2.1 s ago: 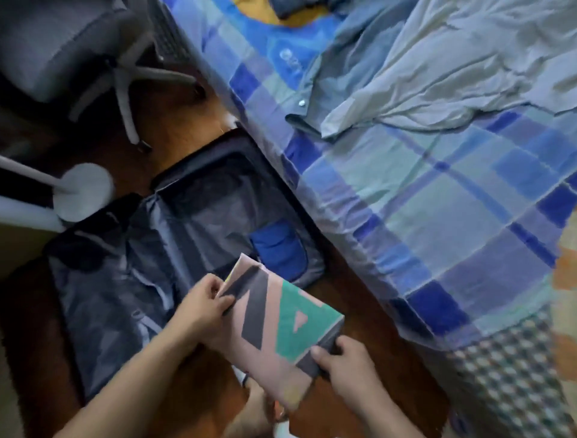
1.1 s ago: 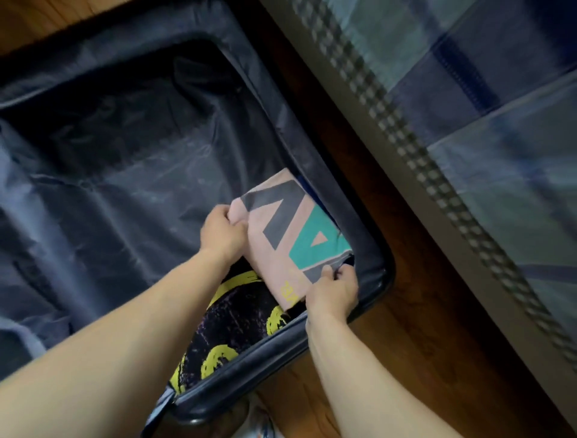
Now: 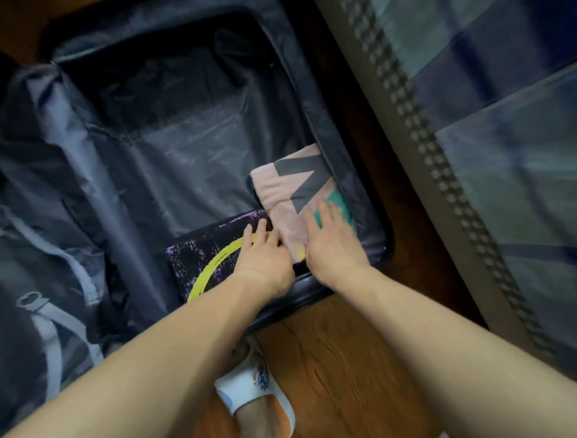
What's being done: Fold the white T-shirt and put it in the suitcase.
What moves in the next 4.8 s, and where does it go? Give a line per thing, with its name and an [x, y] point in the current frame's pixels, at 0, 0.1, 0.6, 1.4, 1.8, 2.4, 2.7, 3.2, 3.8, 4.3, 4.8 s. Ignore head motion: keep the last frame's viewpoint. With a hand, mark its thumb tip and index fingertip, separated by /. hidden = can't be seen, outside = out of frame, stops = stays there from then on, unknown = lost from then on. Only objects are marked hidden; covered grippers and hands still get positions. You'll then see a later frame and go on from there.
pink T-shirt with grey and teal print: [298, 199] [360, 226] stops
left hand: [287, 264]/[283, 235] [296, 278]/[292, 262] unknown
right hand: [310, 239]/[312, 201] [319, 269]/[317, 223] unknown

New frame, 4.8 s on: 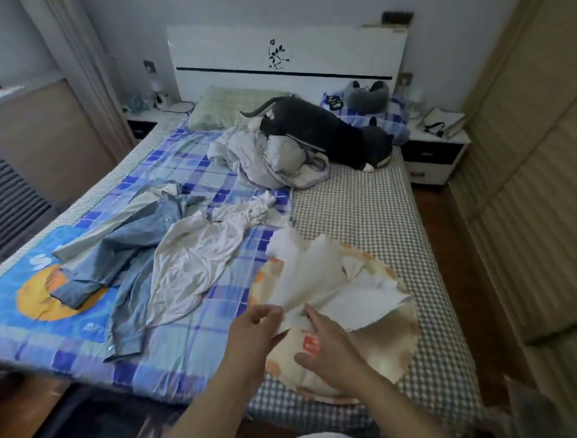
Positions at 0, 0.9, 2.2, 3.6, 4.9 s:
white T-shirt with small dark chest logo: [325, 284] [318, 305] [315, 307] [322, 309] [298, 365]
left hand: [279, 310]/[282, 315] [286, 332]/[294, 316] [279, 359]/[287, 344] [171, 358]/[182, 336] [168, 366]/[176, 357]
right hand: [292, 352]/[306, 304] [293, 334]/[287, 343] [304, 336]/[309, 340] [425, 301]/[422, 299] [379, 403]/[376, 392]

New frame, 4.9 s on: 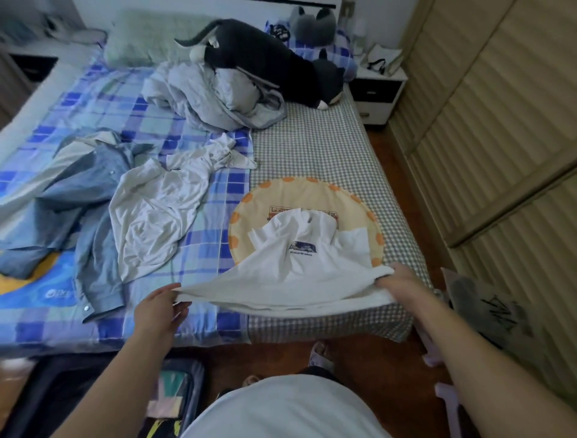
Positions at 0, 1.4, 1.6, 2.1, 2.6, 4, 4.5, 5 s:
white T-shirt with small dark chest logo: [298, 271] [305, 259] [296, 267] [289, 289] [316, 189] [285, 234] [275, 244] [275, 244]
left hand: [173, 295]/[181, 286] [253, 278]/[257, 283] [199, 258]/[207, 261] [163, 333]/[167, 329] [191, 112]/[192, 97] [173, 253]/[180, 248] [273, 302]/[276, 301] [373, 258]/[368, 252]
right hand: [371, 281]/[368, 274] [283, 281]/[279, 283] [343, 278]/[339, 274] [393, 337]/[393, 336] [444, 126]/[455, 120] [356, 303]/[351, 294] [388, 272]/[388, 279] [363, 198]/[363, 194]

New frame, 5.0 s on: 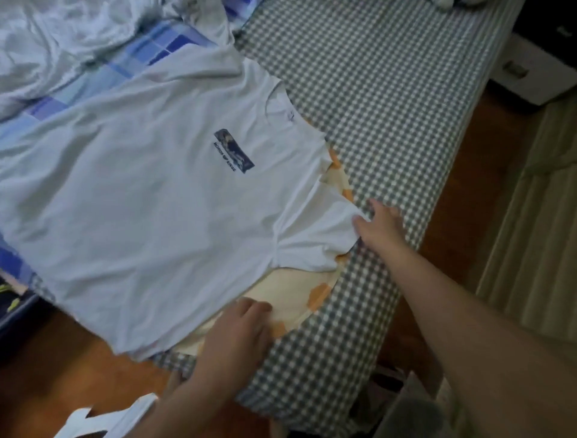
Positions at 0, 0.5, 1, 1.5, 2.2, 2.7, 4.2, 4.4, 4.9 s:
white T-shirt with small dark chest logo: [162, 194] [187, 201] [184, 208] [176, 216] [165, 218] [148, 225] [151, 217] [153, 213] [159, 218]
left hand: [264, 330]/[269, 313] [299, 314]/[301, 309] [299, 323]/[302, 307] [254, 323]/[247, 308] [98, 371]/[110, 368] [219, 349]/[220, 330] [146, 350]/[153, 347] [144, 364]/[143, 365] [136, 352]/[143, 356]
right hand: [355, 213]/[366, 204] [379, 260]/[372, 263] [360, 277]/[368, 282] [357, 262]/[363, 252] [276, 284]/[266, 263] [349, 273]/[358, 263] [273, 210]/[279, 203] [338, 273]/[326, 280] [324, 282]/[346, 258]

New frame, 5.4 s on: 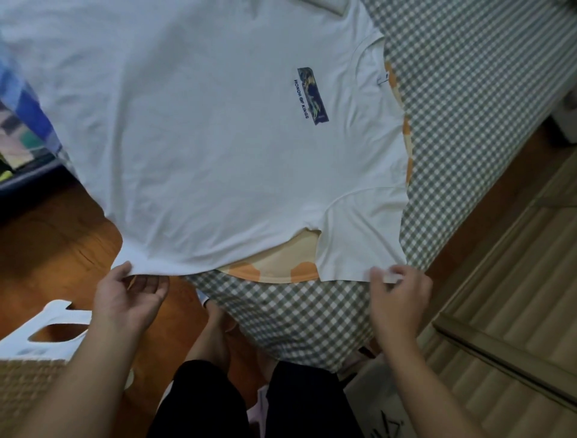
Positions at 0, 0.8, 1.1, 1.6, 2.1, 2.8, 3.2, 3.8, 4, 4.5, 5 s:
white T-shirt with small dark chest logo: [216, 126] [221, 60] [224, 92] [239, 110] [260, 136] [289, 152] [275, 151] [256, 146] [247, 143] [222, 139] [261, 135]
left hand: [139, 261]/[143, 252] [10, 91]/[18, 85] [116, 189]/[121, 185] [121, 223]/[116, 213] [371, 148]/[348, 115] [334, 96]/[329, 97] [284, 110]/[269, 120] [163, 167]/[146, 170] [105, 181]/[96, 176] [318, 136]/[292, 107] [293, 125]/[289, 109]
right hand: [375, 264]/[388, 268] [446, 2]/[426, 11] [368, 166]/[373, 161] [405, 151]/[413, 147] [398, 194]/[409, 181] [417, 164]/[413, 168] [395, 159]/[394, 145] [292, 153]/[291, 123] [286, 140]/[294, 113] [376, 100]/[373, 93] [356, 69]/[356, 72]

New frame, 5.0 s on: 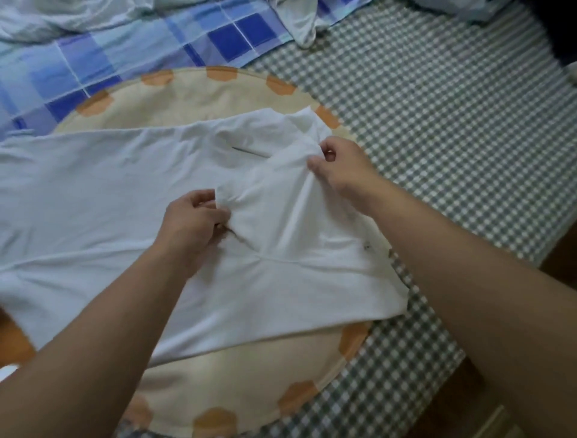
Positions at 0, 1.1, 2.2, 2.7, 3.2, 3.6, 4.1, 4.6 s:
white T-shirt with small dark chest logo: [185, 230] [196, 227] [212, 238] [195, 236] [195, 248] [181, 261] [234, 232] [223, 240]
left hand: [230, 217]/[228, 199] [213, 225]/[213, 227] [92, 270]/[78, 263] [3, 283]/outside [2, 398]/[5, 405] [95, 267]/[93, 233] [274, 132]/[262, 126] [188, 87]/[172, 74]
right hand: [309, 159]/[311, 162] [353, 209]/[357, 215] [289, 260]/[298, 244] [268, 246]/[278, 221] [321, 334]/[300, 306] [308, 200]/[300, 171] [319, 163]/[326, 157] [281, 99]/[293, 77]

